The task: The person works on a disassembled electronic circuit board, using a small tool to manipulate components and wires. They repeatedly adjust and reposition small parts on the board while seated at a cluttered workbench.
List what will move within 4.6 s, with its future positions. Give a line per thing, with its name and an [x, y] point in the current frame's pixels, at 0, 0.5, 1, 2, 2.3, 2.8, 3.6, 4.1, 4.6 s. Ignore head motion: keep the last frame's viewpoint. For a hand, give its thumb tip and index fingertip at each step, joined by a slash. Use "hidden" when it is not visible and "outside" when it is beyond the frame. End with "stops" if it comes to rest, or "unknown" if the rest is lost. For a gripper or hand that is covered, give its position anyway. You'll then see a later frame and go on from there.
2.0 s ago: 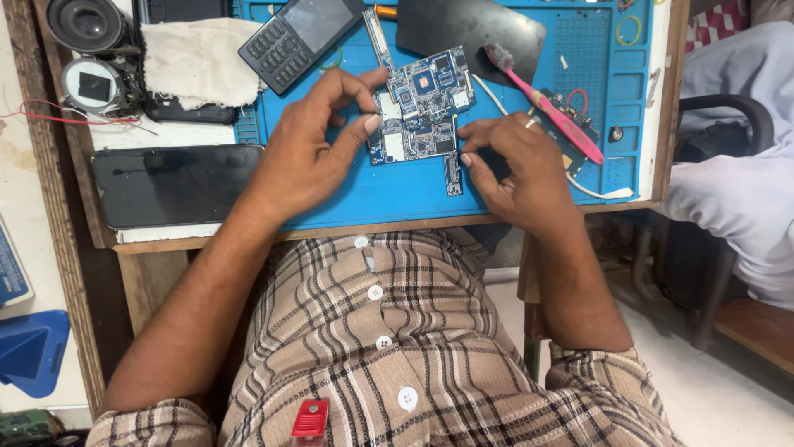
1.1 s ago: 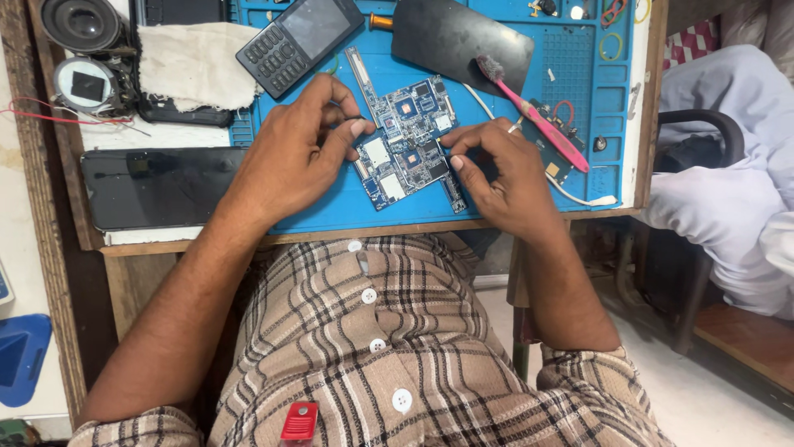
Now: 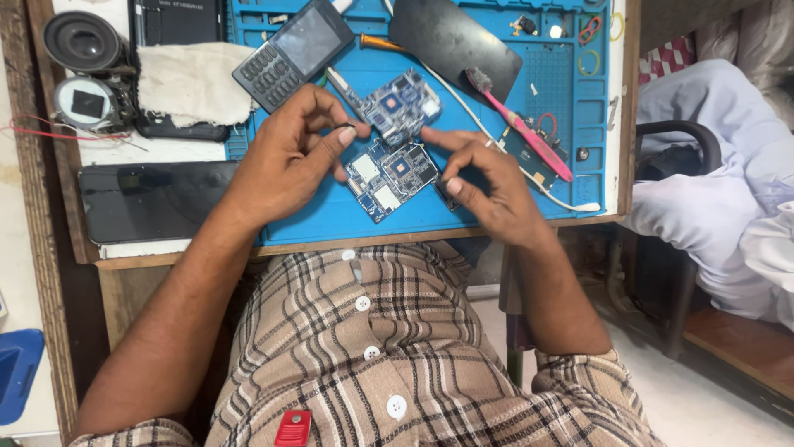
left hand: [351, 131]/[342, 121] [351, 129]/[347, 122] [350, 131]/[342, 121] [376, 134]/[380, 103] [392, 159]/[397, 129] [395, 159]/[405, 130] [414, 157]/[415, 131] [409, 174]/[412, 151] [413, 179]/[414, 159]
right hand: [443, 184]/[448, 180] [438, 187]/[443, 183] [461, 168]/[465, 162] [489, 165]/[495, 157] [492, 160]/[497, 147] [487, 155]/[485, 142] [472, 134]/[472, 122] [439, 171]/[438, 160] [432, 175]/[435, 166]

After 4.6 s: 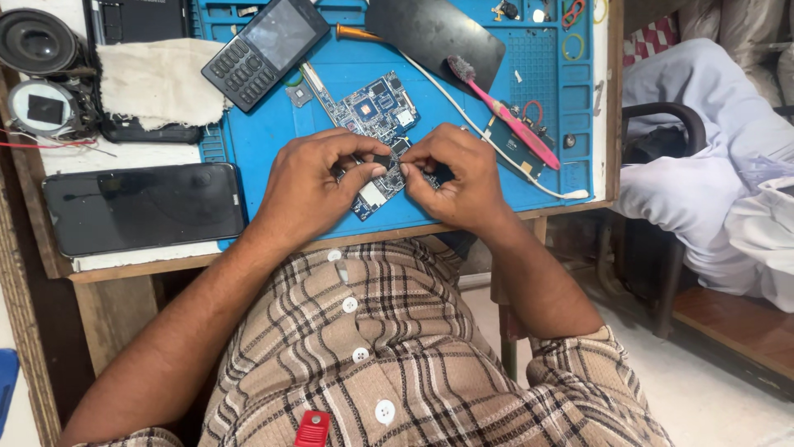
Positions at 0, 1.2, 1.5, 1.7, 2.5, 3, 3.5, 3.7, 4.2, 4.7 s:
left hand: [385, 174]/[385, 153] [385, 172]/[384, 154] [385, 172]/[384, 154] [384, 172]/[383, 154] [385, 173]/[384, 154] [383, 173]/[385, 151] [384, 168]/[385, 143] [384, 170]/[385, 145] [383, 168]/[385, 140] [383, 164]/[385, 137]

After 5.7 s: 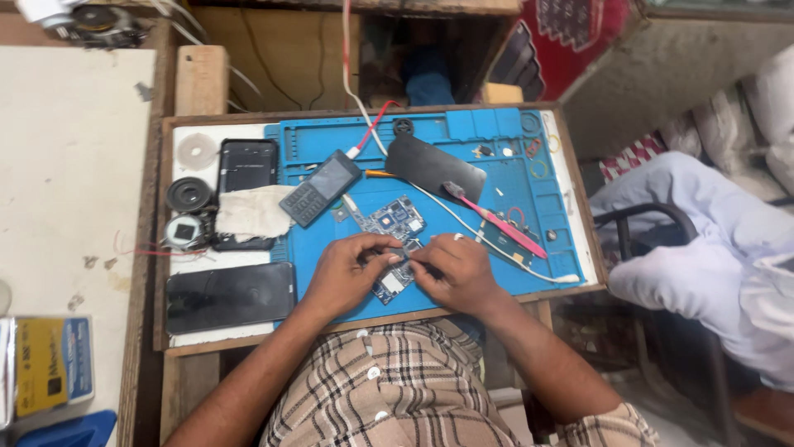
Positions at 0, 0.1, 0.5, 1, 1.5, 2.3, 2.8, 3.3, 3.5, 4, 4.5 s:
left hand: [398, 259]/[399, 244] [398, 257]/[400, 243] [397, 256]/[399, 240] [395, 262]/[398, 247] [396, 265]/[397, 250] [394, 264]/[397, 250] [397, 270]/[399, 256] stops

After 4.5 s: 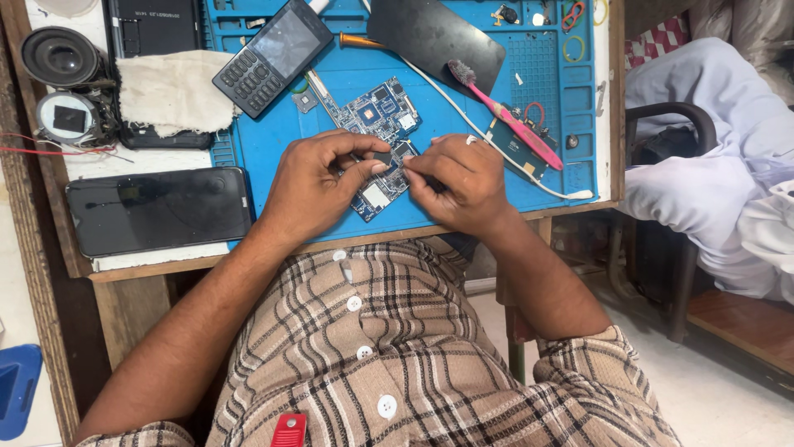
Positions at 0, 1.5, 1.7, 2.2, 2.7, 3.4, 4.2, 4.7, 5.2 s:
left hand: [385, 169]/[387, 150] [351, 126]/[357, 133] [348, 126]/[356, 131] [358, 129]/[366, 107] [368, 139]/[370, 107] [373, 139]/[371, 113] [381, 158]/[377, 134] stops
right hand: [406, 170]/[411, 164] [419, 155]/[421, 147] [425, 154]/[429, 148] [426, 151]/[429, 142] [420, 153]/[423, 144] stops

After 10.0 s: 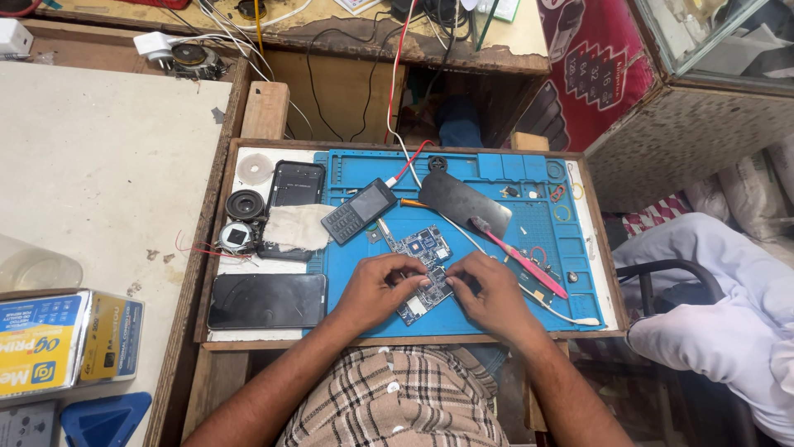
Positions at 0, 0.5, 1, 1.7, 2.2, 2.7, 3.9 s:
right hand: [449, 282]/[451, 275] [461, 277]/[447, 259] [448, 284]/[450, 276] [439, 295]/[441, 287] [438, 296]/[439, 289] [439, 296]/[440, 289] [435, 288]/[436, 279]

